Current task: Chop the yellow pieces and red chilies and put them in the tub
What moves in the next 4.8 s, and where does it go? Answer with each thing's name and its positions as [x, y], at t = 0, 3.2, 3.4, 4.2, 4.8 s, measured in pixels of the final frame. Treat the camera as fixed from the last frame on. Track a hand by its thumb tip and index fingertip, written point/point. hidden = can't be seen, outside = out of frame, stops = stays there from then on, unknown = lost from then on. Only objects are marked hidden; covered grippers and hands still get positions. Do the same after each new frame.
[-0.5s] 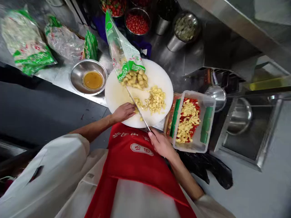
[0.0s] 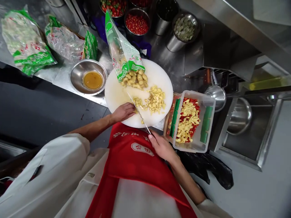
steel cleaver with black handle: [140, 114] [140, 115] [139, 114] [135, 108] [137, 115]
left hand: [135, 114]/[135, 112] [133, 115]/[135, 113] [133, 114]/[135, 113] [133, 114]/[134, 113] [123, 115]/[124, 112]
right hand: [147, 132]/[145, 127] [157, 133]/[152, 134] unknown

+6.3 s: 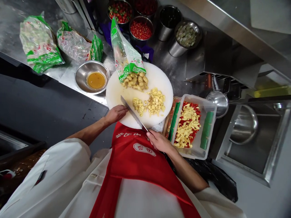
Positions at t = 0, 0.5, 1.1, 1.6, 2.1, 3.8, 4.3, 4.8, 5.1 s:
steel cleaver with black handle: [139, 111] [144, 107] [144, 125] [167, 122] [177, 123] [171, 128] [199, 133] [187, 146] [167, 129]
pile of yellow ginger slices: [156, 102] [156, 102] [156, 102] [156, 102] [156, 102] [177, 101] [198, 115] [189, 115] [189, 115]
left hand: [126, 114]/[128, 112] [135, 111]/[138, 110] [146, 104]/[146, 96] [147, 99]/[144, 94] [140, 104]/[135, 95] [184, 108]/[185, 95] [201, 121]/[203, 118] [192, 103]/[191, 104] [168, 87]/[165, 87]

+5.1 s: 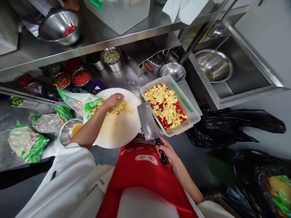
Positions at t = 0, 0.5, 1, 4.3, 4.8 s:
steel cleaver with black handle: [150, 124] [140, 113] [133, 118] [176, 125] [173, 124]
left hand: [124, 97]/[124, 97] [124, 114]/[124, 110] [122, 116]/[120, 113] [137, 90]/[135, 90] [143, 91]/[142, 91]
right hand: [156, 147]/[157, 142] [147, 130]/[150, 127] [143, 136]/[144, 131] [171, 148]/[174, 148] [169, 148]/[171, 147]

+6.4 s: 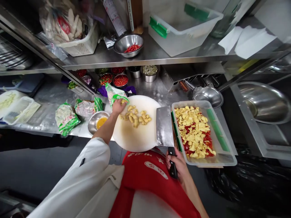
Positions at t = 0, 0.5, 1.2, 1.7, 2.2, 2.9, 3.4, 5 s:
steel cleaver with black handle: [165, 130] [161, 128] [162, 130] [159, 129] [160, 129] [156, 125] [151, 121] [152, 121]
yellow ginger chunks: [136, 116] [140, 117] [139, 117] [132, 113] [128, 111] stops
left hand: [126, 103]/[123, 100] [131, 112]/[132, 109] [131, 106]/[131, 106] [140, 121]/[140, 114] [146, 121]/[147, 114] [147, 123]/[147, 121] [147, 123]/[148, 121] unknown
right hand: [167, 155]/[169, 153] [162, 152]/[164, 148] [161, 153]/[163, 150] [159, 151]/[159, 144] [161, 150]/[163, 139] [160, 144]/[161, 143] [158, 141]/[159, 141] [157, 137]/[158, 137]

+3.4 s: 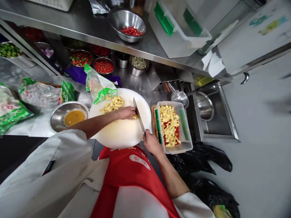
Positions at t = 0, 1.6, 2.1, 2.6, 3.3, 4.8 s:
steel cleaver with black handle: [140, 118] [140, 119] [136, 115] [138, 117] [136, 116] [134, 114]
right hand: [146, 137]/[146, 137] [144, 134]/[145, 134] [144, 135]/[144, 134] [143, 136]/[144, 135] [140, 133]/[141, 132] [138, 135]/[137, 131]

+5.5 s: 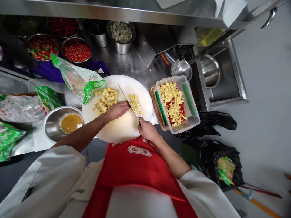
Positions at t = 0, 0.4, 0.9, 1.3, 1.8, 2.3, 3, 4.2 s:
steel cleaver with black handle: [130, 104] [130, 104] [131, 106] [130, 105] [134, 113] [131, 108] [132, 109] [136, 119]
left hand: [129, 109]/[131, 110] [129, 110]/[129, 111] [129, 109]/[130, 110] [128, 110]/[130, 110] [128, 110]/[128, 111] [127, 110]/[128, 110] [126, 110]/[127, 110] [113, 101]/[113, 98]
right hand: [143, 127]/[140, 124] [142, 128]/[140, 125] [142, 128]/[140, 125] [143, 129]/[141, 127] [142, 131]/[140, 129] [140, 129]/[138, 127] [141, 129]/[139, 127] [146, 138]/[142, 136]

